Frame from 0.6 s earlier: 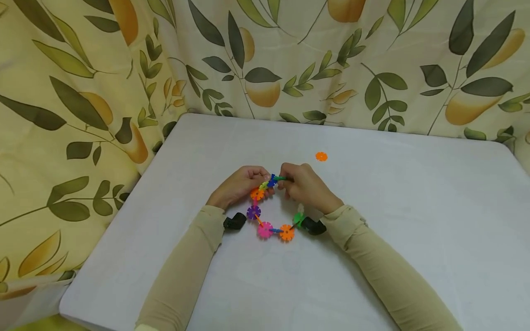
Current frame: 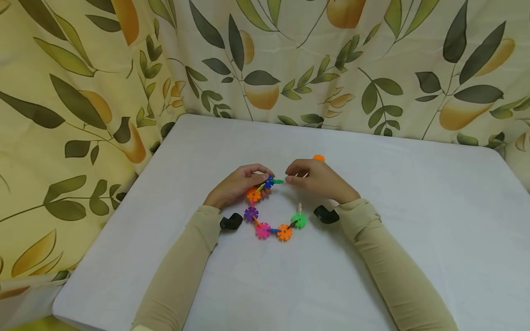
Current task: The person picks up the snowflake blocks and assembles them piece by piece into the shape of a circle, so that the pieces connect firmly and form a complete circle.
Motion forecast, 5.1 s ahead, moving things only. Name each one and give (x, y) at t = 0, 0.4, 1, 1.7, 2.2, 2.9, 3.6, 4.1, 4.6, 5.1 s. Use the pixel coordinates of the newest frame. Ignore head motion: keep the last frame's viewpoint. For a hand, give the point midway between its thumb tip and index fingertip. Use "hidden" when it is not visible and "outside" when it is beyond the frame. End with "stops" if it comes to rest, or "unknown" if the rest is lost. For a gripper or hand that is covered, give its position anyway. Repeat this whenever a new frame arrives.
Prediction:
orange snowflake block: (319, 158) (318, 158) (318, 158) (324, 165) (313, 166) (288, 178) (280, 183) (278, 183) (275, 174) (274, 173)
left hand: (280, 176) (282, 182) (283, 187) (280, 185) (280, 185) (280, 183) (280, 184) (280, 183) (276, 178) (277, 175)
right hand: (295, 178) (321, 160) (329, 159) (334, 162) (322, 165) (297, 175) (291, 181) (289, 180) (303, 187) (305, 196)

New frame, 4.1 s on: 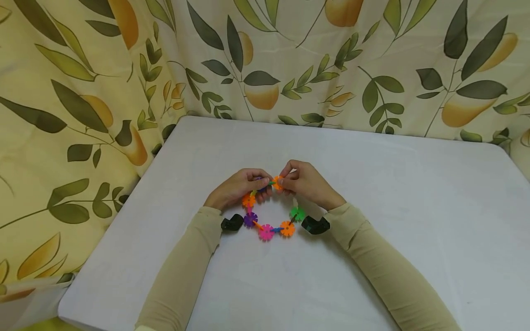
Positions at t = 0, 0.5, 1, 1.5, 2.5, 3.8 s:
multicolored snowflake block chain: (251, 220) (250, 215) (258, 216) (274, 221) (281, 225) (275, 225)
orange snowflake block: (278, 183) (275, 174) (274, 173) (273, 175) (275, 181) (277, 183)
right hand: (290, 180) (304, 187) (305, 195) (305, 181) (294, 184) (296, 188)

